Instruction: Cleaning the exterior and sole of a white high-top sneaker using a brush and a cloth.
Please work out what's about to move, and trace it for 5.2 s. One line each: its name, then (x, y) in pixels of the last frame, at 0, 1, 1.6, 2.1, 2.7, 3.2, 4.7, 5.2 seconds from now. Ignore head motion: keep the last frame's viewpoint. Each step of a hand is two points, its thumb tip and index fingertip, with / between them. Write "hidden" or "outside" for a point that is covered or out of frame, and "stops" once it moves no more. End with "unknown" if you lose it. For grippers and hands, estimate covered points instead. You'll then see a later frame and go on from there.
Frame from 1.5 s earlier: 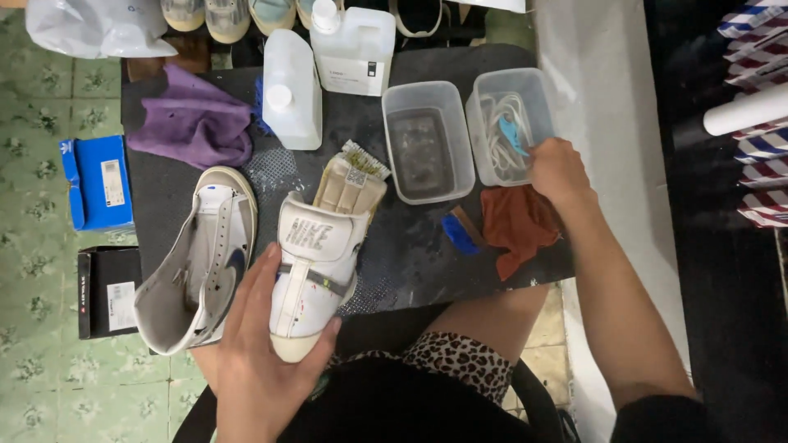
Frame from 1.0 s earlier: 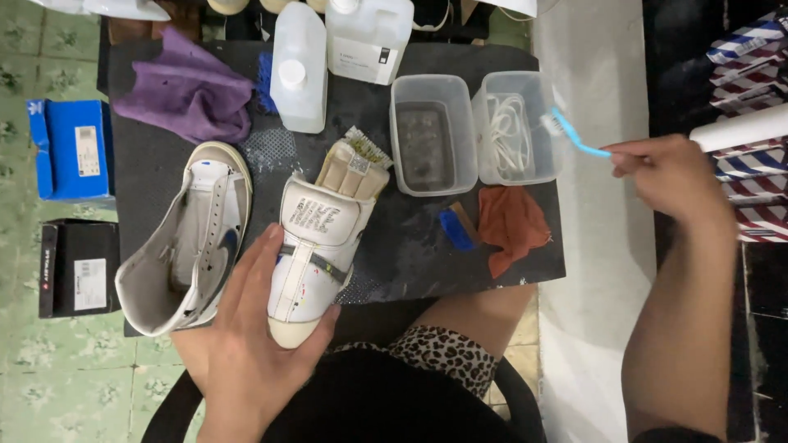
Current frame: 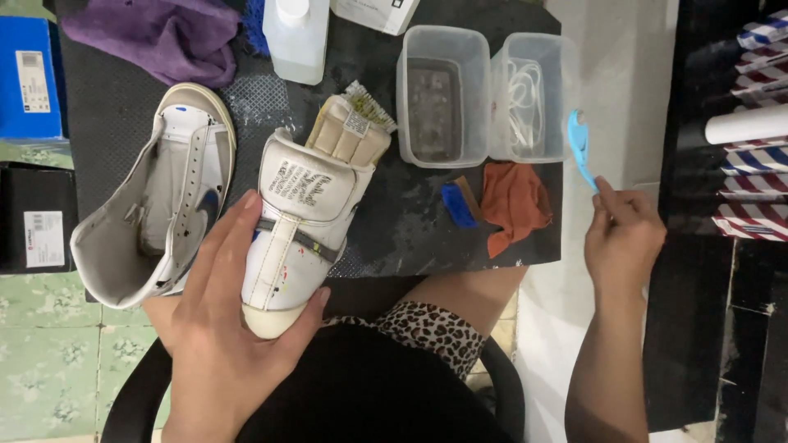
white high-top sneaker: (308, 221) (311, 222) (298, 214) (258, 201) (252, 189) (236, 188) (275, 267) (239, 304)
light blue long-handled brush: (582, 162) (533, 154) (552, 129) (300, 300) (310, 292) (318, 251) (318, 304) (365, 274)
left hand: (318, 285)/(254, 207) (324, 292)/(262, 205) (322, 280)/(247, 194) (300, 297)/(195, 180) (306, 261)/(215, 175) (281, 270)/(251, 169) (267, 397)/(96, 382) outside
right hand: (602, 202)/(594, 181) (562, 174)/(550, 164) (557, 181)/(550, 177) (323, 309)/(338, 330) (334, 305)/(342, 319) (338, 268)/(343, 295) (356, 316)/(368, 321) (406, 280)/(412, 284)

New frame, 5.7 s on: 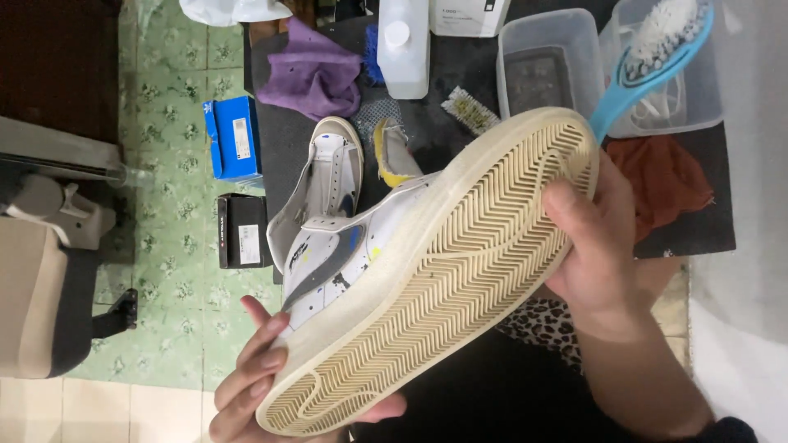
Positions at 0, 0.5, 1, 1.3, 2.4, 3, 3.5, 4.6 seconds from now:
white high-top sneaker: (425, 271) (403, 253) (407, 250) (407, 249) (385, 235) (388, 225) (405, 218) (410, 216)
light blue long-handled brush: (622, 92) (621, 140) (613, 122) (604, 123) (518, 183) (499, 192) (415, 287) (457, 257)
left hand: (409, 420)/(262, 381) (419, 370)/(282, 376) (421, 362)/(288, 370) (426, 360)/(297, 369) (400, 340)/(266, 347) (413, 312)/(290, 294) (422, 291)/(342, 244) (423, 282)/(336, 231)
right hand: (553, 186)/(526, 155) (450, 241)/(552, 124) (467, 220)/(528, 134) (479, 215)/(527, 134) (537, 209)/(529, 228) (515, 218)/(523, 228) (453, 279)/(461, 282) (490, 249)/(514, 267)

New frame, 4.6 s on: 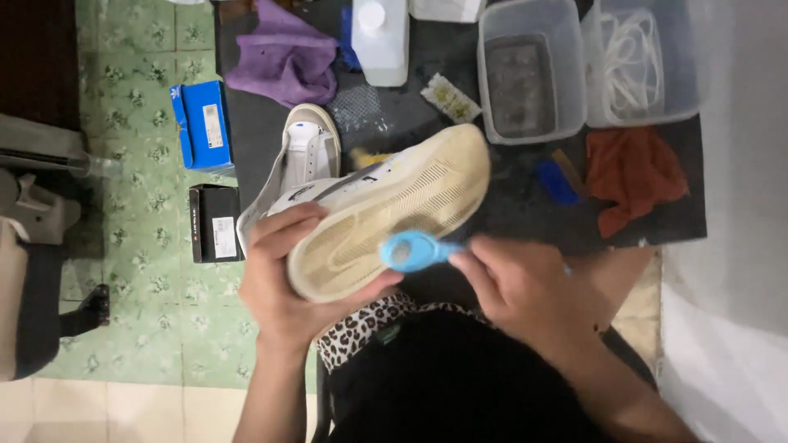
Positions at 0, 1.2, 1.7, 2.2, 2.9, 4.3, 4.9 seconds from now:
white high-top sneaker: (384, 212) (376, 242) (362, 213) (387, 199) (368, 192) (379, 218) (353, 241)
light blue long-handled brush: (437, 251) (536, 147) (574, 189) (385, 307) (479, 180) (416, 258) (584, 214)
left hand: (400, 281)/(305, 231) (369, 338)/(258, 283) (335, 293)/(326, 297) (380, 282)/(315, 237) (375, 285)/(286, 234) (387, 296)/(272, 268) (340, 349)/(201, 335)
right hand: (470, 242)/(495, 260) (491, 172)/(521, 189) (556, 218)/(543, 222) (417, 292)/(453, 302) (495, 210)/(519, 223) (451, 252)/(474, 257) (586, 222)/(592, 231)

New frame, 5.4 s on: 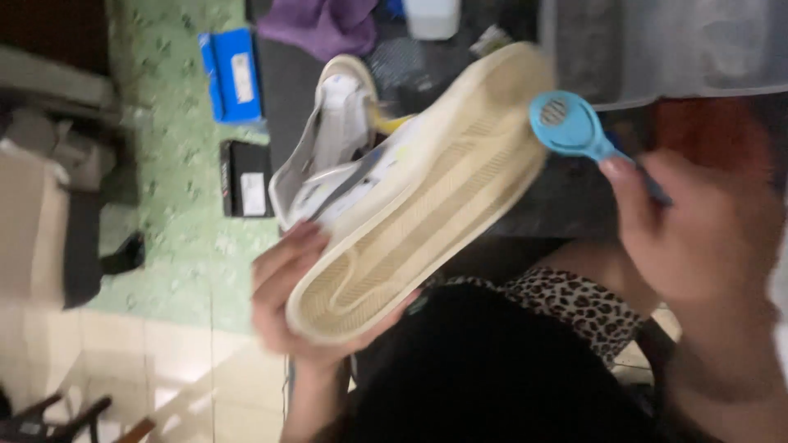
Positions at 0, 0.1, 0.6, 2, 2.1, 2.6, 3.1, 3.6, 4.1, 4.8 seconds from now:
white high-top sneaker: (419, 194) (425, 192) (399, 191) (397, 214) (400, 210) (379, 218) (426, 217) (516, 178) (524, 202) (463, 266)
light blue long-handled brush: (593, 145) (478, 262) (533, 177) (519, 161) (524, 176) (613, 127) (680, 107) (666, 101) (628, 237) (619, 108)
left hand: (412, 301)/(303, 262) (412, 299)/(308, 253) (401, 279)/(296, 244) (387, 307)/(322, 267) (378, 305)/(330, 268) (356, 307)/(351, 305) (315, 348)/(307, 347) (437, 281)/(414, 177) (434, 277)/(424, 224) (387, 343)/(400, 255)
right hand: (592, 200)/(613, 230) (528, 253)/(579, 284) (544, 225)/(577, 249) (523, 198)/(566, 223) (517, 219)/(554, 243) (607, 172)/(624, 208) (632, 170)/(619, 151) (598, 129)/(651, 126) (681, 275)/(696, 260) (660, 149)/(653, 141)

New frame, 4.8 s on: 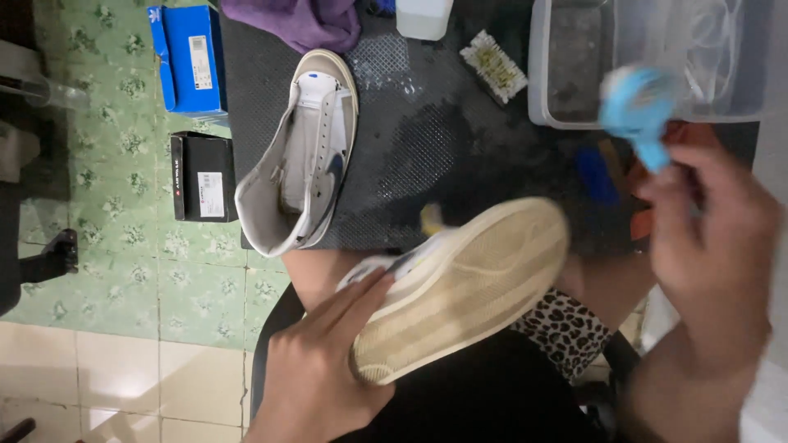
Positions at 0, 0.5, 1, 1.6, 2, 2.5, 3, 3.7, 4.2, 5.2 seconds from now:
white high-top sneaker: (456, 289) (379, 257) (428, 216) (445, 196) (447, 190) (449, 188) (444, 159) (438, 164) (440, 164) (412, 222)
light blue long-handled brush: (646, 135) (430, 74) stops
wooden brush with blue bristles: (605, 169) (605, 169) (605, 169) (606, 174) (605, 189) (601, 182) (599, 177) (518, 176) (593, 174) (600, 194)
black brush with white and yellow bristles: (494, 66) (494, 66) (494, 66) (494, 66) (494, 66) (494, 66) (494, 66) (494, 66) (494, 66) (466, 60)
left hand: (370, 373)/(388, 277) (351, 358)/(339, 258) (376, 315)/(351, 230) (383, 282)/(390, 225) (384, 272)/(391, 218) (386, 272)/(392, 220) (394, 239)/(396, 182) (386, 243)/(424, 186) (390, 240)/(411, 186) (374, 306)/(372, 253)
right hand: (661, 174)/(651, 164) (439, 108)/(442, 89) (609, 175)/(633, 157) (584, 185)/(621, 157) (587, 185)/(627, 158) (596, 225)/(624, 149) (565, 210)/(636, 150) (481, 216)/(548, 137) (551, 204)/(622, 154) (478, 72)/(477, 34)

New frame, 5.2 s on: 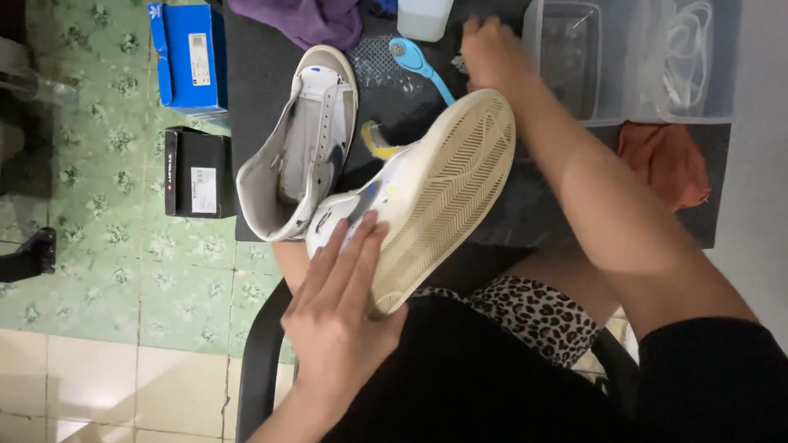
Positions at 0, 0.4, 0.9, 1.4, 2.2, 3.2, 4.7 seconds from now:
white high-top sneaker: (421, 199) (436, 174) (432, 164) (438, 184) (447, 167) (454, 163) (432, 182)
black brush with white and yellow bristles: (465, 62) (615, 94) (450, 185) (488, 168) (465, 190) (495, 150) (495, 115)
left hand: (381, 284)/(384, 227) (403, 243)/(422, 195) (426, 234)/(423, 190) (415, 237)/(431, 192) (418, 239)/(418, 185) (421, 216)/(424, 166) (427, 257)/(410, 166)
right hand: (477, 73)/(476, 37) (606, 93)/(632, 101) (447, 197)/(433, 152) (458, 191)/(451, 157) (445, 207)/(433, 173) (447, 170)/(444, 174) (440, 159)/(457, 110)

